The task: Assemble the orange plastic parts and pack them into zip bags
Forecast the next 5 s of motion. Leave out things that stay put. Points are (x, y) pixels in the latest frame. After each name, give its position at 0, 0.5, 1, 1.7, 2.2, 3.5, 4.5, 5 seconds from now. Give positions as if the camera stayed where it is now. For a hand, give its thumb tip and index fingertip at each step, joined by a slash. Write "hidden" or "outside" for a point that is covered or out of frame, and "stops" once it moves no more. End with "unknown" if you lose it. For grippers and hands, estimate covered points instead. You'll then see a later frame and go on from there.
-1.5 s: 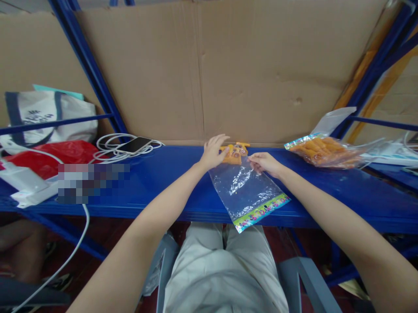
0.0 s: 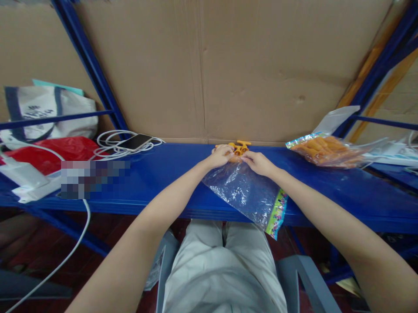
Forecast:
clear zip bag with green patterned header: (247, 191) (241, 186) (248, 152) (247, 144) (253, 139) (254, 114) hidden hidden
left hand: (233, 154)/(233, 157) (223, 148)/(227, 148) (222, 140)/(219, 133) (224, 145)/(221, 131) (243, 157)/(249, 148) (234, 146)/(250, 136) unknown
right hand: (241, 159)/(241, 162) (238, 157)/(248, 160) (263, 133)/(265, 139) (265, 142)/(263, 133) (260, 140)/(263, 124) (263, 131)/(279, 109) (245, 169)/(239, 157) (245, 169)/(240, 163)

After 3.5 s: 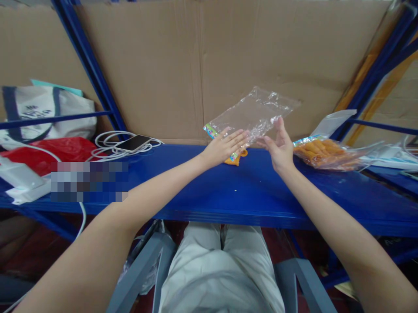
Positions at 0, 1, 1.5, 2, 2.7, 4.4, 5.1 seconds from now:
clear zip bag with green patterned header: (251, 117) hidden hidden (171, 140) stops
clear zip bag with blue patterned header: (317, 150) (317, 150) (317, 150) (317, 150) (317, 150) (316, 148) (260, 141)
bunch of orange plastic parts: (319, 151) (319, 151) (319, 151) (319, 151) (319, 151) (319, 149) (259, 140)
right hand: (261, 134)/(278, 112) (243, 171)/(238, 159) (243, 171)/(239, 165) (243, 171)/(239, 164) (245, 171)/(239, 165) (302, 145)/(292, 144) (261, 144)/(263, 150)

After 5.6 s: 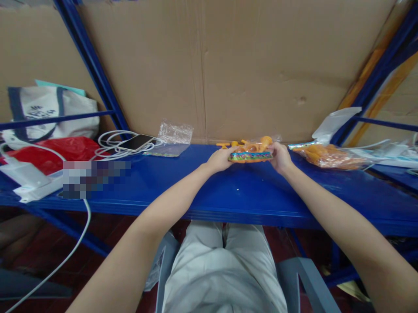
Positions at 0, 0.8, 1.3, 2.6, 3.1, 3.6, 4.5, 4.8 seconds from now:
clear zip bag with blue patterned header: (253, 150) (242, 147) (242, 145) (242, 149) (243, 148) (242, 129) (225, 116) (218, 112)
bunch of orange plastic parts: (253, 148) (241, 145) (243, 144) (242, 148) (242, 146) (240, 136) (226, 136) (223, 139)
left hand: (234, 161)/(239, 148) (224, 149)/(236, 134) (239, 152)/(239, 140) (241, 166)/(245, 143) (236, 155)/(241, 141) (238, 115)/(234, 115) (216, 79)/(218, 92) (199, 73)/(207, 86)
right hand: (266, 143)/(269, 150) (249, 154)/(246, 155) (260, 147)/(257, 146) (262, 143)/(261, 146) (260, 146)/(265, 153) (264, 121)/(259, 125) (228, 137)/(230, 144) (230, 142)/(228, 147)

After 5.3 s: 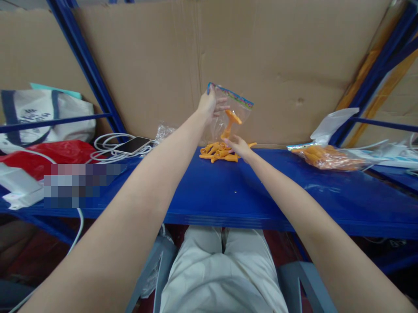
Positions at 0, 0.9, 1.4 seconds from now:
clear zip bag with blue patterned header: (229, 115) (236, 124) (241, 118)
left hand: (209, 81)/(219, 88) (227, 112)/(228, 108) (228, 108)/(227, 108)
right hand: (223, 138)/(227, 135) (243, 119)/(242, 124) unknown

